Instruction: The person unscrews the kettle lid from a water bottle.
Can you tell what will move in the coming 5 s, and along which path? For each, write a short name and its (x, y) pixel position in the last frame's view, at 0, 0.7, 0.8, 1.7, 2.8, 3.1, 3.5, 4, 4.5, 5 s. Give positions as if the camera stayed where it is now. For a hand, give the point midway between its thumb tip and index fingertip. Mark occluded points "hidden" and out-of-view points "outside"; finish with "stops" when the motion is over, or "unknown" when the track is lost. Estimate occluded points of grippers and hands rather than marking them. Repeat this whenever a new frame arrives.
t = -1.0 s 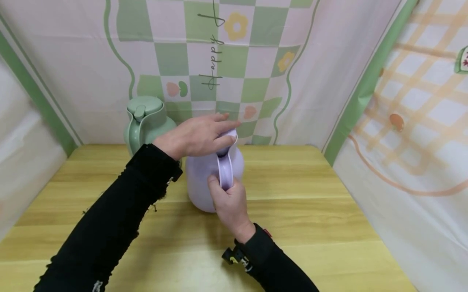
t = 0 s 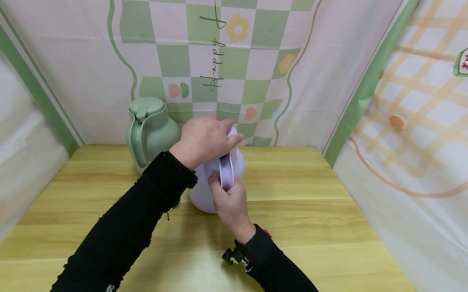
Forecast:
left hand: (245, 134) (245, 131) (246, 128) (249, 130) (250, 129) (249, 130) (255, 122) (251, 135) stops

